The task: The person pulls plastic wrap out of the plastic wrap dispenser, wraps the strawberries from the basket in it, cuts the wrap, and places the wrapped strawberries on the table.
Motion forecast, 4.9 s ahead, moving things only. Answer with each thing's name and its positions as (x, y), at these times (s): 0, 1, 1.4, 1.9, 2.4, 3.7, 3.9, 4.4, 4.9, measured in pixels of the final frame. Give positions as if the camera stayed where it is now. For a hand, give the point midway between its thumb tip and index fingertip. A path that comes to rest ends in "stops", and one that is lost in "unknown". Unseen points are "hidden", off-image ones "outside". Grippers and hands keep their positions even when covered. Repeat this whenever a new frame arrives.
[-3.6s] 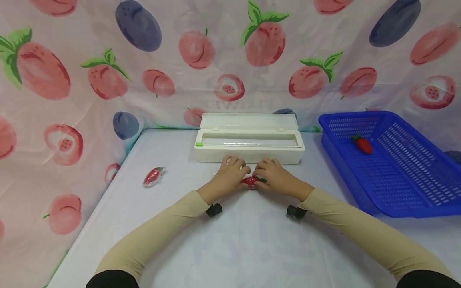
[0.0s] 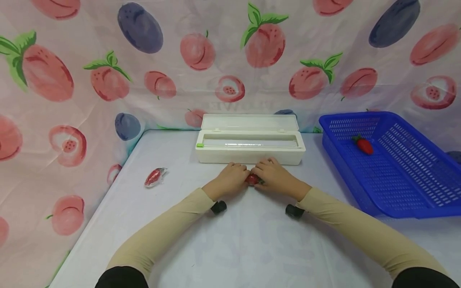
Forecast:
strawberry in plastic wrap: (253, 179) (252, 179) (253, 178) (252, 178) (251, 177) (258, 170) (254, 172) stops
left hand: (249, 179) (245, 176) (246, 176) (246, 178) (243, 176) (247, 169) stops
right hand: (254, 180) (258, 177) (259, 179) (259, 178) (269, 184) (262, 171) (259, 173) (252, 178) (254, 176)

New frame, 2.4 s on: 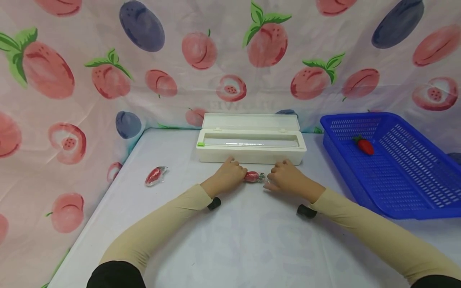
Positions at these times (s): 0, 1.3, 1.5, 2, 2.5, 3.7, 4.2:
strawberry in plastic wrap: (252, 177) (259, 170) (255, 172) (253, 172) (252, 172) (230, 170) (186, 175)
left hand: (244, 175) (248, 169) (251, 170) (249, 173) (248, 171) (227, 170) (185, 178)
right hand: (270, 184) (263, 171) (260, 173) (253, 177) (255, 175) (235, 171) (196, 173)

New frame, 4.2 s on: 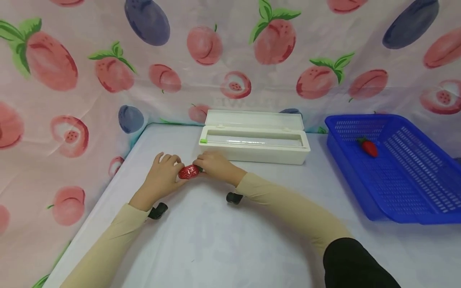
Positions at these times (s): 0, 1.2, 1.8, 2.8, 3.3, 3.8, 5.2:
strawberry in plastic wrap: (189, 172) (162, 171) stops
left hand: (187, 175) (159, 174) (159, 168) (231, 145) (235, 147) (233, 147) (236, 138)
right hand: (198, 170) (168, 167) (173, 163) (252, 147) (281, 149) (281, 150) (281, 142)

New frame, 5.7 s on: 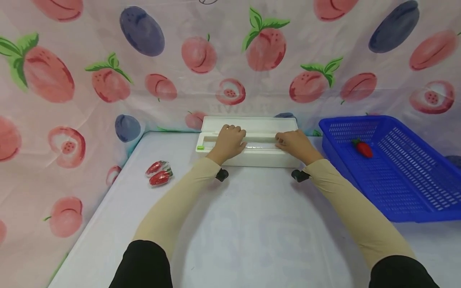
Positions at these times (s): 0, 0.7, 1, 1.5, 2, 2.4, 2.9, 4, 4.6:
clear plastic wrap sheet: (260, 145) (268, 143) (267, 142) (260, 141) (255, 141) (256, 141) (254, 140) stops
left hand: (246, 139) (259, 141) (257, 140) (239, 140) (229, 137) (230, 137) (225, 135) (219, 132) (215, 137)
right hand: (278, 143) (280, 137) (280, 135) (282, 135) (282, 135) (283, 135) (283, 135) (286, 130) (289, 126)

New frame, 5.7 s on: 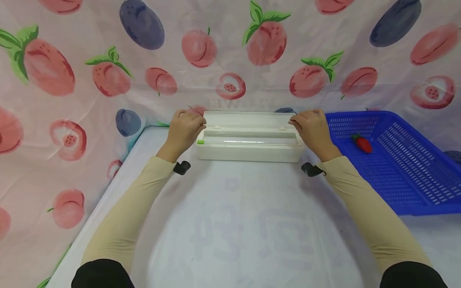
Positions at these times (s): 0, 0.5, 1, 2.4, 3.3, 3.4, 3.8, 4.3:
clear plastic wrap sheet: (249, 133) (249, 128) (250, 126) (248, 168) (249, 149) (248, 159) (246, 174) (248, 174)
left hand: (206, 124) (205, 116) (202, 109) (202, 185) (197, 151) (199, 169) (203, 196) (209, 193)
right hand: (291, 120) (295, 112) (299, 106) (294, 184) (302, 152) (300, 170) (292, 195) (286, 193)

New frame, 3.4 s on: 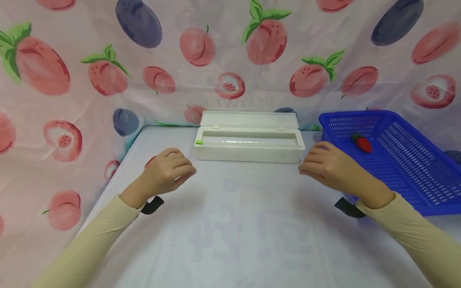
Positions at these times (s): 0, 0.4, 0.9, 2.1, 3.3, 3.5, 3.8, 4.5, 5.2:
unwrapped red strawberry: (363, 144) (363, 144) (363, 144) (363, 144) (363, 144) (363, 142) (361, 140) (356, 145) (379, 118)
clear plastic wrap sheet: (248, 159) (246, 175) stops
left hand: (198, 170) (202, 196) (208, 193) (207, 144) stops
right hand: (300, 171) (292, 196) (286, 194) (327, 139) (369, 136) (367, 140) (364, 146) (359, 147) (376, 122)

